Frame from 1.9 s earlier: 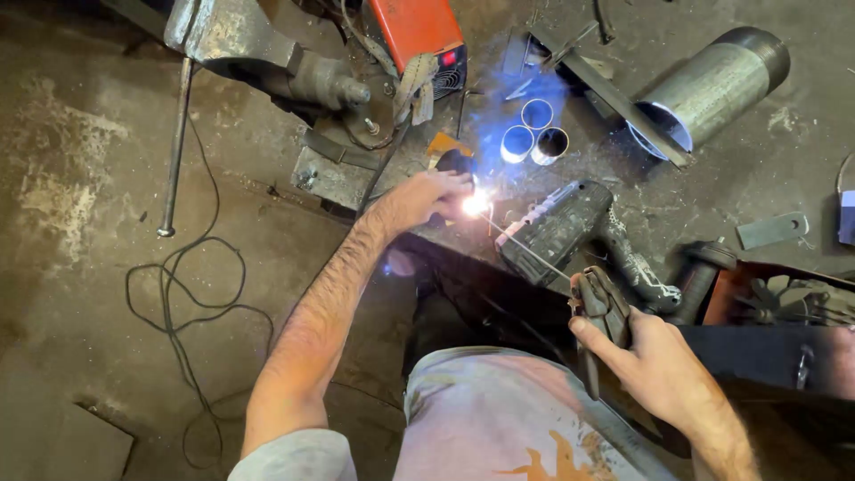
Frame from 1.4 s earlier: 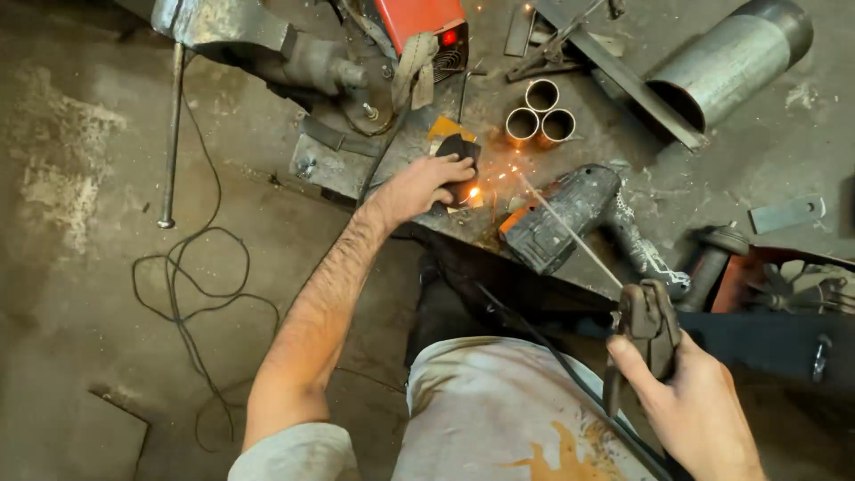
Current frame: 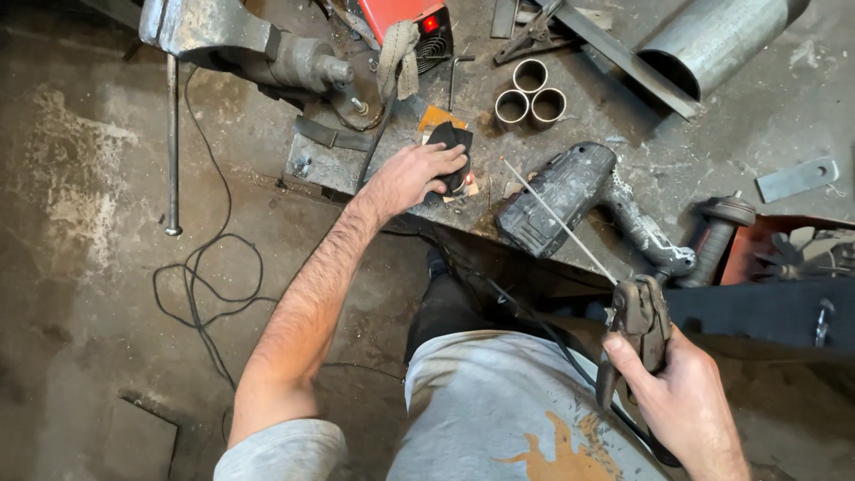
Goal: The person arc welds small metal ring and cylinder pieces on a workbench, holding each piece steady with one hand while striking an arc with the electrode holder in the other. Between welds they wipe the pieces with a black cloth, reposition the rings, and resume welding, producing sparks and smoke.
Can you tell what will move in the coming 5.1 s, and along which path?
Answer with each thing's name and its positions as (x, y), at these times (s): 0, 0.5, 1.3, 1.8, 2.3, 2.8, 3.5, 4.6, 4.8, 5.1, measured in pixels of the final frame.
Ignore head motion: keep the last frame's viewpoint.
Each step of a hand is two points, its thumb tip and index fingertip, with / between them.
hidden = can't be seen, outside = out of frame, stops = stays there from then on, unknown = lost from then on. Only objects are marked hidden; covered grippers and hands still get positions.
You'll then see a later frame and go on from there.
electrode holder with welding rod: (639, 327) (656, 361) (668, 369) (662, 372) (662, 379) (660, 377) (583, 402) (381, 427) (335, 394) (309, 358)
black cloth: (450, 151) (454, 155) (452, 157) (451, 160) (453, 159) (443, 183) (426, 158) (408, 171) (412, 174) (402, 158)
short steel cylinder with rusty base plate: (462, 184) (465, 186) (465, 186) (464, 186) (461, 188) (453, 183) (431, 180) (421, 176) (417, 173) (410, 168)
left hand: (445, 193)/(463, 159) (441, 206)/(467, 160) (437, 202)/(464, 164) (437, 202)/(462, 163) (431, 193)/(464, 169) (450, 185)/(435, 165) (404, 177)/(438, 161) (388, 173)/(427, 162) (396, 179)/(433, 160) (391, 158)/(431, 137)
right hand: (612, 341)/(632, 335) (629, 377)/(640, 365) (640, 385)/(650, 375) (637, 388)/(648, 377) (633, 394)/(645, 382) (632, 394)/(644, 381) (551, 404)/(564, 398) (360, 416)/(376, 417) (318, 377)/(344, 384) (290, 341)/(315, 355)

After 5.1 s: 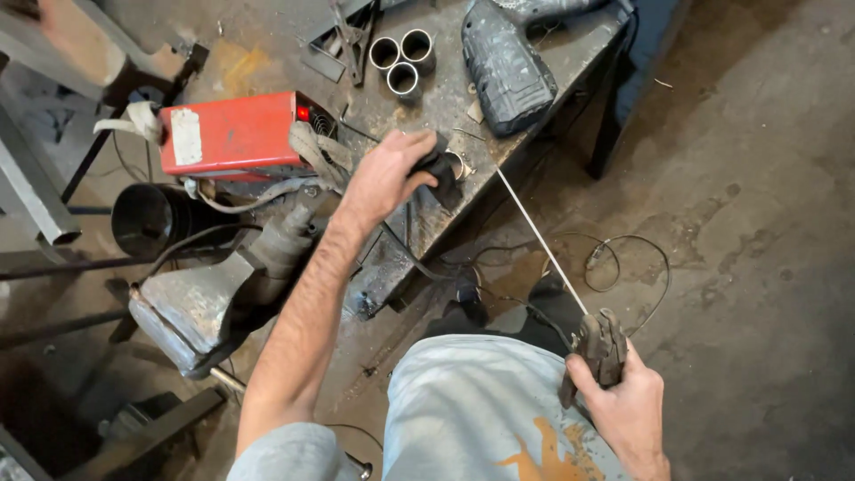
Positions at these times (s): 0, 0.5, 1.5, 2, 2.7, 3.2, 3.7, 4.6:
electrode holder with welding rod: (600, 347) (568, 341) (562, 334) (562, 330) stops
black cloth: (440, 171) (449, 166) (452, 172) (451, 173) (453, 172) (455, 178) (454, 181) hidden
left hand: (434, 184)/(436, 134) (441, 193)/(456, 148) (443, 192)/(450, 151) (441, 193)/(451, 152) (443, 191)/(453, 150) (448, 183)/(457, 153) (452, 173)/(458, 161) (443, 187)/(458, 157)
right hand: (573, 357)/(597, 342) (543, 350)/(566, 336) (538, 344)/(561, 328) (538, 341)/(559, 329) (539, 340)/(561, 327) (540, 338)/(564, 324) (538, 336)/(560, 309) (538, 333)/(560, 299)

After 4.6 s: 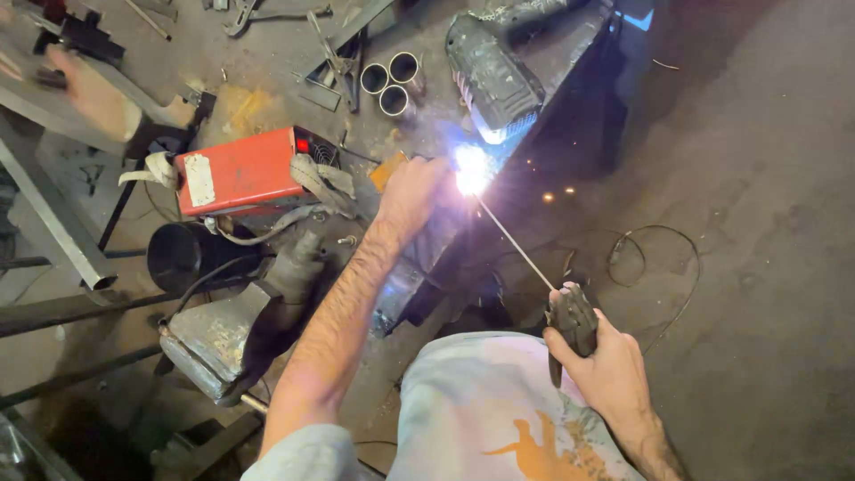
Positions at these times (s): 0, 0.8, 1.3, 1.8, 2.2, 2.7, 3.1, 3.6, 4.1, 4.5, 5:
electrode holder with welding rod: (572, 321) (612, 328) (607, 333) (616, 337) (645, 344) (671, 322) (710, 309) (676, 303) (675, 298) (672, 299) (677, 310)
black cloth: hidden (448, 188) (445, 187) (443, 186) (441, 186) (405, 201) (396, 261) (358, 290) (348, 312) (403, 300) (369, 234)
short steel cylinder with rusty base plate: hidden (456, 183) (452, 181) (451, 180) (451, 182) (440, 185) (466, 210) (472, 213) (470, 228) (467, 225) (460, 199)
left hand: (439, 198)/(449, 168) (440, 203)/(445, 166) (440, 200)/(441, 169) (437, 201)/(439, 171) (439, 209)/(436, 160) (419, 225)/(404, 173) (420, 280)/(377, 220) (385, 312)/(339, 248) (318, 331)/(339, 249) (357, 299)/(385, 253) (383, 246)/(331, 199)
right hand: (547, 330)/(566, 293) (586, 336)/(608, 308) (582, 344)/(603, 314) (589, 349)/(611, 317) (615, 351)/(635, 327) (646, 333)/(664, 315) (683, 315)/(692, 303) (655, 312)/(662, 293) (660, 309)/(661, 291) (654, 311)/(656, 296) (659, 320)/(659, 308)

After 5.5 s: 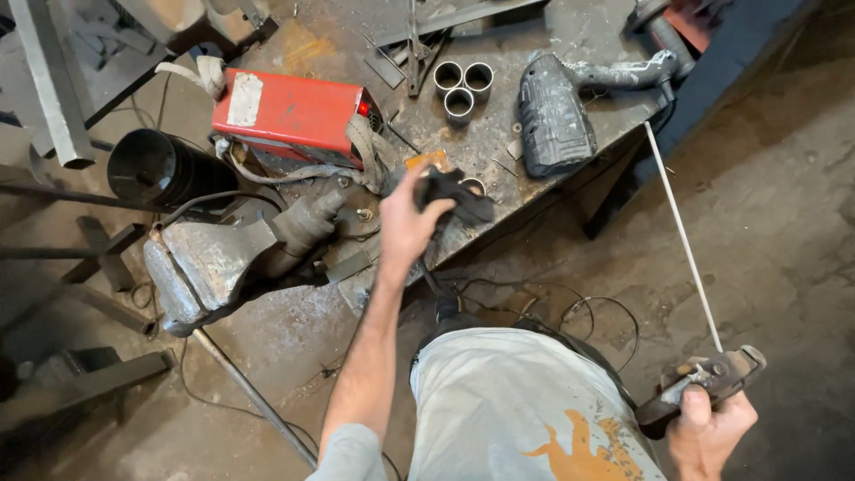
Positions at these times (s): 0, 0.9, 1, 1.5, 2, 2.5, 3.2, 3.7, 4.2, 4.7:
electrode holder with welding rod: (708, 382) (706, 339) (707, 343) (712, 312) (691, 257) (734, 213) (752, 197) (734, 201) (738, 201) (728, 202)
black cloth: (452, 196) (383, 237) (380, 245) (351, 243) (479, 151) (505, 116) (476, 78) (434, 117) (452, 178) (459, 202)
short steel cylinder: (458, 104) (458, 104) (458, 104) (458, 104) (458, 104) (458, 104) (466, 101) (454, 146) (442, 194) hidden
left hand: (453, 210)/(429, 160) (361, 247)/(351, 230) (368, 253)/(348, 239) (330, 248)/(323, 234) (460, 158)/(442, 120) (508, 139)/(492, 92) (486, 90)/(452, 56) (457, 155)/(444, 101) (467, 191)/(436, 150) (469, 181)/(425, 157)
right hand: (696, 390)/(684, 375) (716, 370)/(684, 360) (713, 364)/(685, 357) (724, 332)/(685, 330) (699, 270)/(663, 276) (742, 227)/(698, 240) (764, 211)/(717, 226) (746, 213)/(709, 236) (750, 210)/(710, 228) (741, 213)/(702, 231)

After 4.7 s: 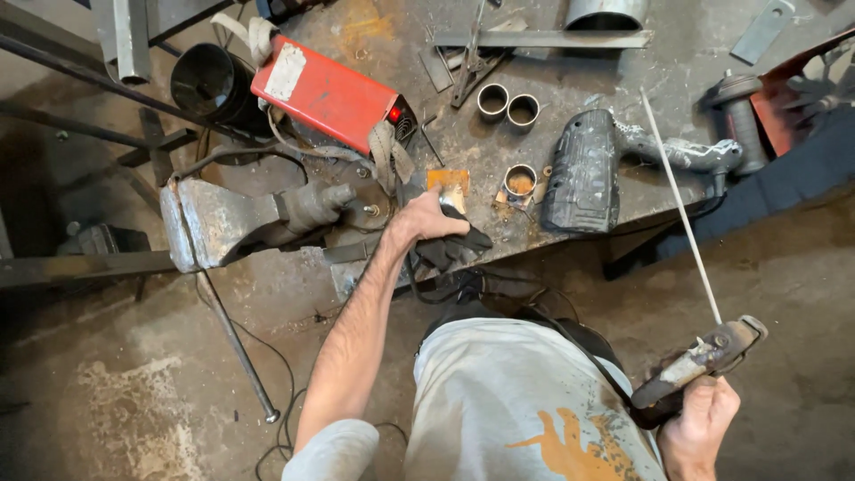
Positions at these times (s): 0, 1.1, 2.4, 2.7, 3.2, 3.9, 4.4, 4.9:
electrode holder with welding rod: (703, 358) (698, 355) (702, 370) (692, 364) (695, 367) (690, 371) (682, 380) (642, 398)
black cloth: (450, 242) (459, 221) (459, 233) (475, 246) (451, 243) (475, 245) (437, 210) (492, 207)
short steel cylinder: hidden (477, 238) (477, 223) (477, 222) (455, 242) (481, 222) (476, 216) (476, 216)
small pale square metal plate: (453, 199) (482, 213) (486, 221) stops
left hand: (463, 228)/(434, 184) (460, 228)/(459, 182) (488, 240)/(466, 211) (484, 241)/(469, 208) (466, 262)/(444, 214) (483, 243)/(472, 204) (452, 215)/(441, 177) (468, 242)/(488, 198)
right hand: (705, 381)/(669, 371) (701, 380)/(667, 373) (705, 386)/(666, 372) (696, 390)/(660, 372) (699, 388)/(661, 375) (690, 398)/(655, 379) (679, 402)/(645, 388) (635, 421)/(611, 402)

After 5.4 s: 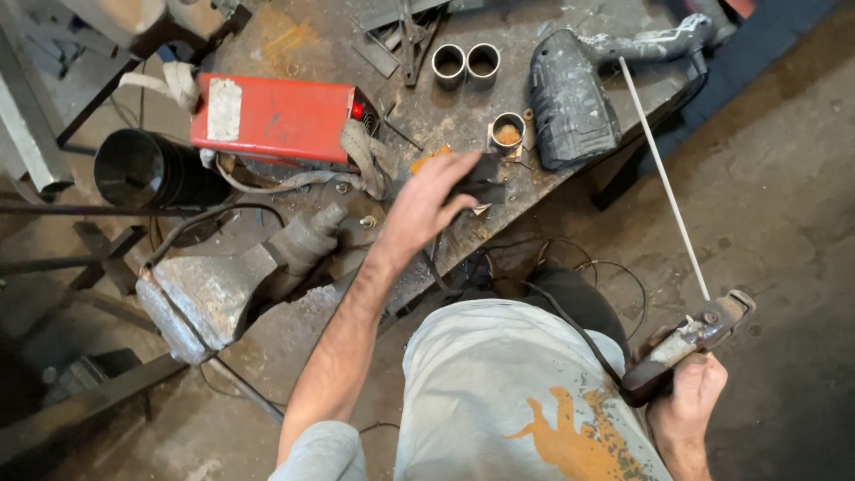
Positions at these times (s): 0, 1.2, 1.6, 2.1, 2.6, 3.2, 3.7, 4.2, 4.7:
electrode holder with welding rod: (692, 337) (682, 347) (675, 345) (683, 347) (671, 370) (660, 368) (642, 361) (599, 358) (595, 357)
black cloth: (474, 180) (442, 164) (413, 158) stops
left hand: (474, 209)/(478, 155) (443, 189)/(466, 146) (430, 182)/(462, 146) (451, 200)/(459, 162) (476, 197)/(493, 179) (479, 214)/(493, 184) (428, 199)/(441, 172) (470, 210)/(473, 185) (475, 204)/(481, 175)
right hand: (699, 361)/(655, 346) (682, 371)/(643, 354) (672, 369)/(640, 357) (680, 371)/(648, 357) (662, 386)/(660, 383) (656, 386)/(661, 364) (637, 379)/(644, 362) (593, 376)/(608, 371) (586, 375)/(602, 371)

